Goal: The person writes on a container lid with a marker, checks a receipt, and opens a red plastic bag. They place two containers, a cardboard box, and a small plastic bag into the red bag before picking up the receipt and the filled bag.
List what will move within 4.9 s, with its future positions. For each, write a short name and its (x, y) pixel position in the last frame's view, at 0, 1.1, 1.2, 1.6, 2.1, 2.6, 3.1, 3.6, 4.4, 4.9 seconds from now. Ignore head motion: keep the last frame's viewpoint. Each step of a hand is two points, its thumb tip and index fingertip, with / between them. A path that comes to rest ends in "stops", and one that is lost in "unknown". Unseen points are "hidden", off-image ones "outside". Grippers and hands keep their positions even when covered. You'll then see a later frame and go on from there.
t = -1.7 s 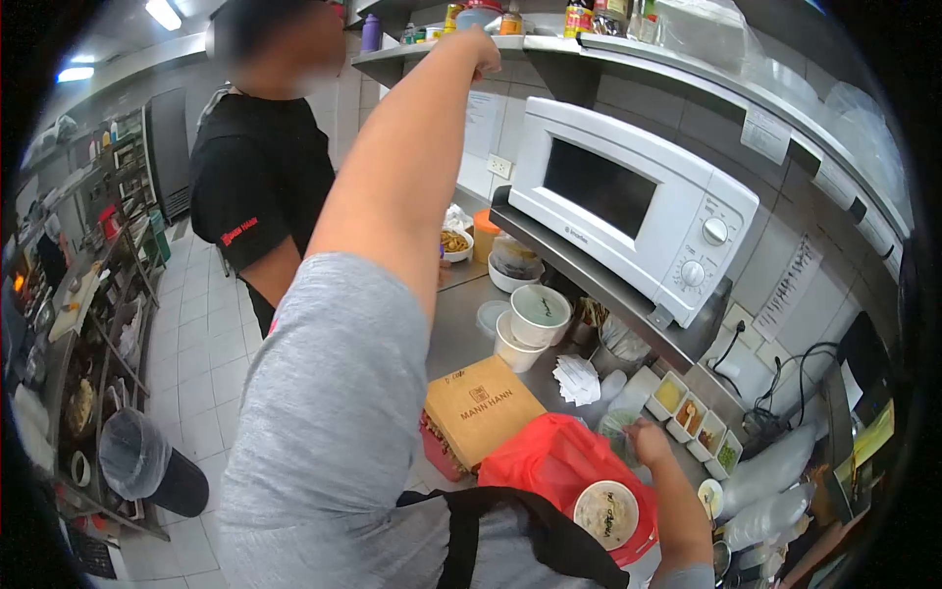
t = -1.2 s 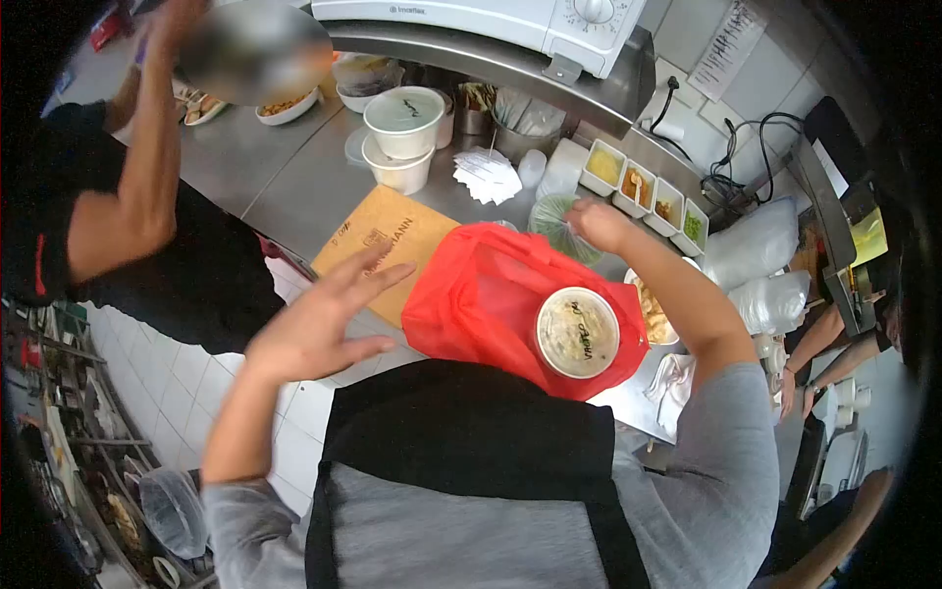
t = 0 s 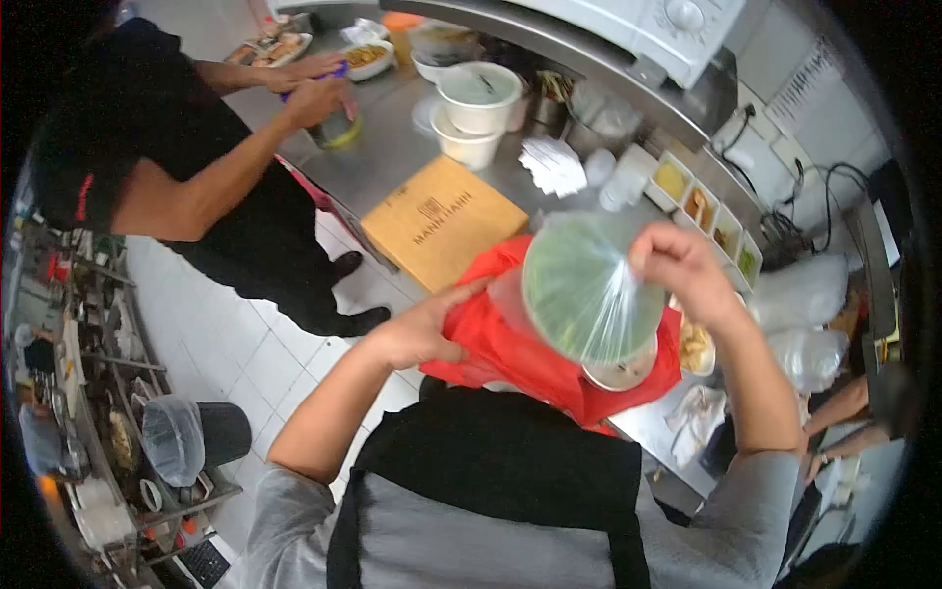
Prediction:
red plastic bag: (530, 350) (541, 316) (543, 310) (552, 316) (599, 275) (576, 267) (586, 270) (606, 288) (581, 293) (581, 293)
plastic-wrapped round tub of green food: (592, 287) (569, 294) (563, 295) (592, 307) (592, 307) (592, 307) (592, 307) (592, 307) hidden hidden
white tub with greenish labeled lid: (478, 91) (478, 91) (478, 91) (478, 91) (478, 91) (478, 91) (478, 91) (478, 91) (457, 94) (647, 322)
white tub of rice with clear lid: (621, 368) (621, 368) (621, 368) (621, 368) (621, 368) (639, 334) (629, 339) (631, 335) hidden hidden
left hand: (461, 357)/(489, 283) (474, 324)/(535, 242) (477, 314)/(535, 232) (557, 271)/(613, 189) (559, 162)/(576, 153) (646, 308)/(643, 296) (645, 315)/(647, 304) (546, 313)/(534, 300) (433, 125)/(432, 133) (438, 112)/(439, 120)
right hand: (635, 263)/(635, 269) (563, 282)/(560, 284) (559, 287)/(555, 286) (659, 320)/(665, 300) (698, 251)/(701, 243) (677, 263)/(678, 248) (694, 226)/(691, 207) (654, 270)/(655, 243) (491, 94)/(489, 103) (687, 362)/(679, 358)

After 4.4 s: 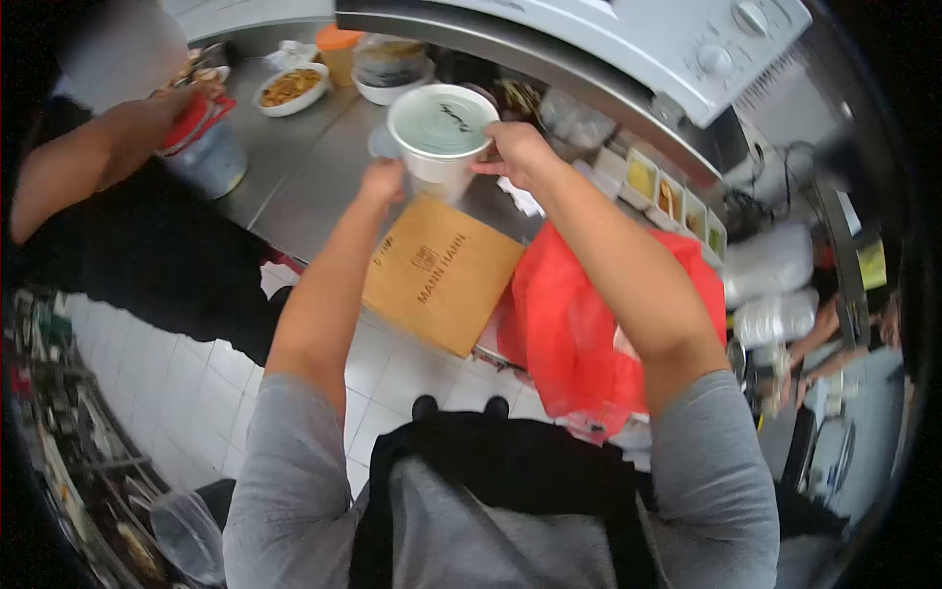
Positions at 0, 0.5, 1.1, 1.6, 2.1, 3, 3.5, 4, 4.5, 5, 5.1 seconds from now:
red plastic bag: (596, 331) (596, 331) (596, 331) (596, 331) (601, 368) (657, 375) (664, 318) (677, 337) (670, 328) stops
brown Mann Hann cardboard box: (439, 272) (439, 272) (439, 272) (439, 272) (439, 272) (439, 272) (439, 272) (439, 272) (439, 272) (355, 355) (331, 371)
white tub with greenish labeled lid: (443, 128) (680, 348) (684, 369) (684, 369) (684, 369) (684, 369) hidden hidden hidden hidden hidden
white tub labeled S/P Squid: (437, 177) (442, 155) (450, 179) (730, 322) (629, 338) (602, 304) hidden hidden hidden hidden hidden
left hand: (404, 160)/(401, 167) (406, 143)/(406, 152) (386, 142)/(393, 149) (675, 379)/(700, 327) (565, 391)/(589, 380) (632, 353)/(644, 353) (659, 222)/(662, 217) (682, 373)/(694, 343) (415, 312)/(395, 303) (309, 389)/(312, 357) (280, 399)/(287, 364)
right hand: (485, 126)/(480, 135) (715, 373)/(707, 370) (730, 347)/(731, 333) (779, 322)/(747, 305) (657, 310)/(610, 296) (607, 278)/(608, 262) (813, 296)/(816, 265) (860, 273)/(869, 222) (835, 440)/(849, 403) (465, 389)/(462, 362) (449, 382)/(439, 353)

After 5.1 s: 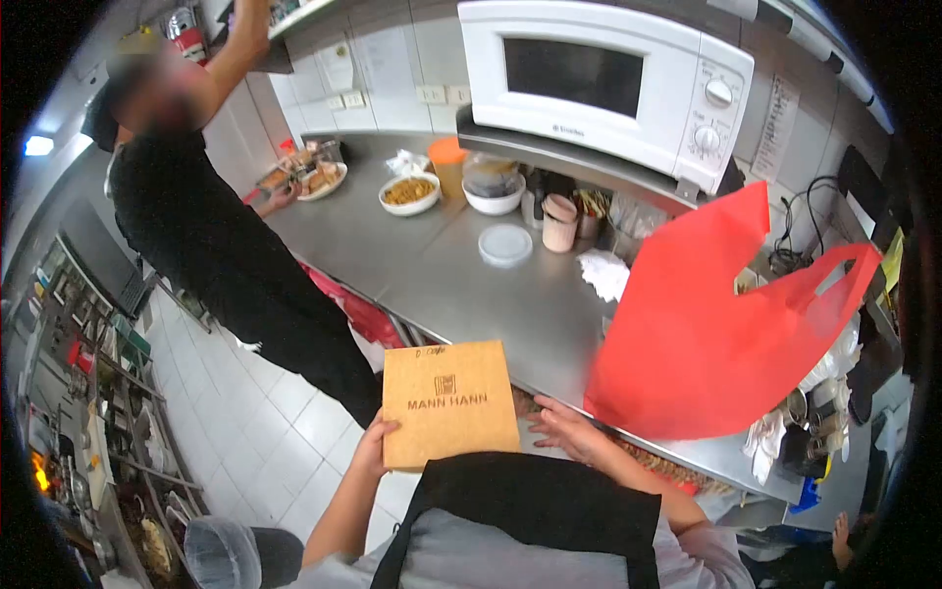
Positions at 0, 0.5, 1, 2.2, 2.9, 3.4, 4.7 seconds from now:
red plastic bag: (706, 339) (706, 339) (698, 364) (640, 353) (656, 331) (703, 362) (675, 366)
brown Mann Hann cardboard box: (447, 403) (612, 212) (780, 285) (694, 423) (666, 416) (702, 388) (744, 413)
left hand: (397, 421)/(405, 399) (460, 223)/(516, 196) (679, 272)/(696, 257) (607, 355)/(657, 303) (656, 342)/(693, 269) (700, 409)/(754, 356) (706, 423)/(739, 397)
right hand: (545, 414)/(536, 400) (757, 260)/(718, 197) (834, 338)/(818, 309) (761, 431)/(736, 412) (744, 424)/(717, 403) (757, 395)/(756, 379) (710, 464)/(711, 449)

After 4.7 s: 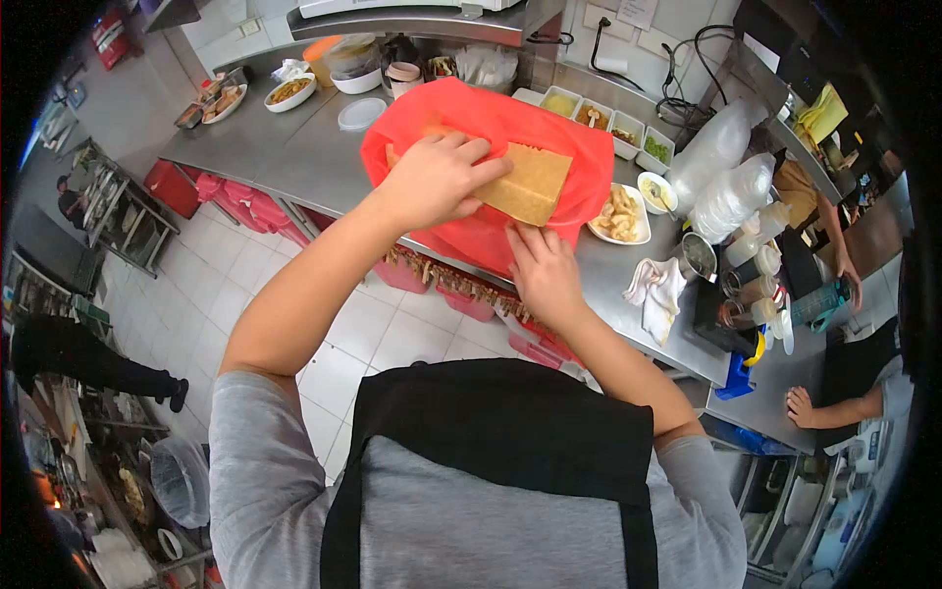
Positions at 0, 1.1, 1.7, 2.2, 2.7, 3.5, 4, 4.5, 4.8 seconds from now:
red plastic bag: (486, 177) (524, 168) (492, 140) (376, 118) (297, 113) (310, 120) (314, 121) (298, 115) (298, 115)
brown Mann Hann cardboard box: (508, 180) (469, 130) hidden hidden hidden hidden hidden (237, 60) (237, 60)
small clear bag of sauce cups and limes: hidden hidden hidden (487, 184) (487, 184) (435, 92) (273, 95) (267, 80) (269, 70)
left hand: (470, 201)/(503, 166) (410, 35)/(418, 27) outside unknown
right hand: (517, 270)/(508, 246) (683, 59)/(670, 51) outside unknown

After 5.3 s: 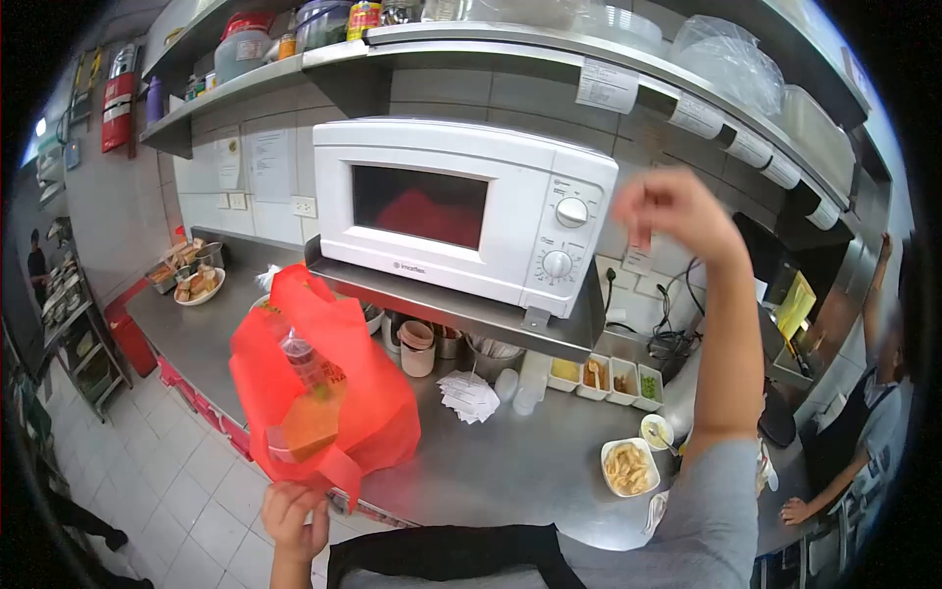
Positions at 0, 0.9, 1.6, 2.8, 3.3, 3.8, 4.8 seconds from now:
red plastic bag: (324, 390) (324, 390) (324, 390) (324, 390) (334, 407) (322, 406) (311, 389)
brown Mann Hann cardboard box: (313, 412) hidden hidden hidden hidden (247, 384) hidden
white paper receipt: hidden (476, 495) (653, 499) (630, 535) (355, 392) (306, 361) hidden
left hand: (323, 502)/(319, 499) (459, 489)/(461, 457) (645, 482)/(648, 481) (629, 526)/(633, 518) (290, 410)/(292, 377) (163, 336)/(180, 341) (171, 290)/(173, 297)
right hand: (636, 222)/(624, 217) (528, 498)/(511, 473) (751, 526)/(748, 532) (635, 521)/(640, 496) (370, 406)/(401, 369) (304, 365)/(301, 347) (398, 258)/(412, 245)

